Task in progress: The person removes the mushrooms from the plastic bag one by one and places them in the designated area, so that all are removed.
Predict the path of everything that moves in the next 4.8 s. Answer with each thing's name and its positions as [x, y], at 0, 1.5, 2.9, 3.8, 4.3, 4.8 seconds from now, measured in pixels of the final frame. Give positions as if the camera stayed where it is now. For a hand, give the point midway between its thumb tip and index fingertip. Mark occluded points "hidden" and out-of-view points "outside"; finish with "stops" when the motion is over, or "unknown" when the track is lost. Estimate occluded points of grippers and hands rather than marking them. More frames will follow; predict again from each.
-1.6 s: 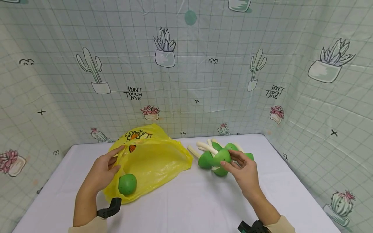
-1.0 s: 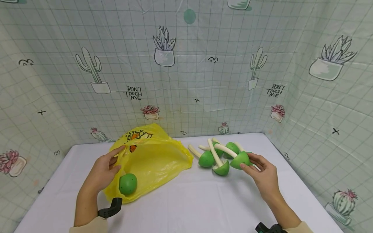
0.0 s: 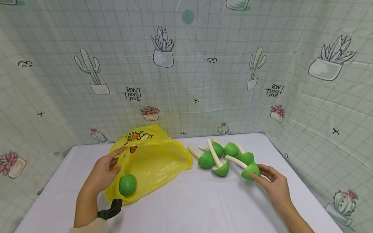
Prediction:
green-capped toy mushroom: [249, 170] [242, 171] stops
right hand: [254, 168] [247, 168] [229, 159] [155, 166] [133, 177] [130, 180]

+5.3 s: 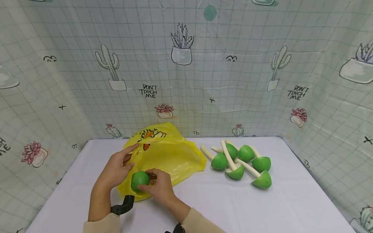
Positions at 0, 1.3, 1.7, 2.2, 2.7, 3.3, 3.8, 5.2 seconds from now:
green-capped toy mushroom: [140, 181] [152, 177] [165, 176] [191, 171] [220, 169] [251, 173] [252, 179] [247, 182]
right hand: [144, 178] [158, 176] [172, 175] [198, 172] [227, 171] [256, 175] [256, 181] [248, 184]

